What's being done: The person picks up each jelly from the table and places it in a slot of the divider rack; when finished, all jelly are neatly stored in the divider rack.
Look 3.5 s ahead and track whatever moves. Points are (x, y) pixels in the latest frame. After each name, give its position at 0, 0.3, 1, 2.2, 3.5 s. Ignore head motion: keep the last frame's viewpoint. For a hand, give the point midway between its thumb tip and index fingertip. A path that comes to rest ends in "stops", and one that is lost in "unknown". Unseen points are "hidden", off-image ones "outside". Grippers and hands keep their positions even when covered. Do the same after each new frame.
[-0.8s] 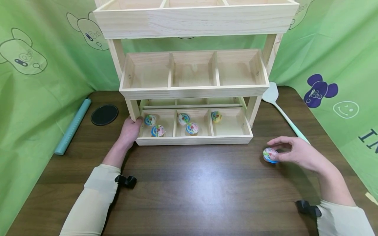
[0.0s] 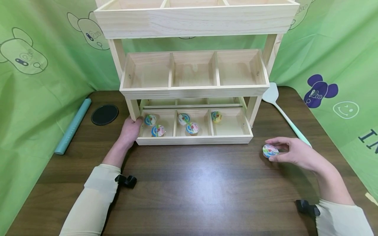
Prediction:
small jelly cup with colorful lid: (270, 151) (270, 150) (266, 141) (240, 127) (229, 127)
right hand: (272, 152) (272, 152) (268, 141) (241, 128) (231, 127)

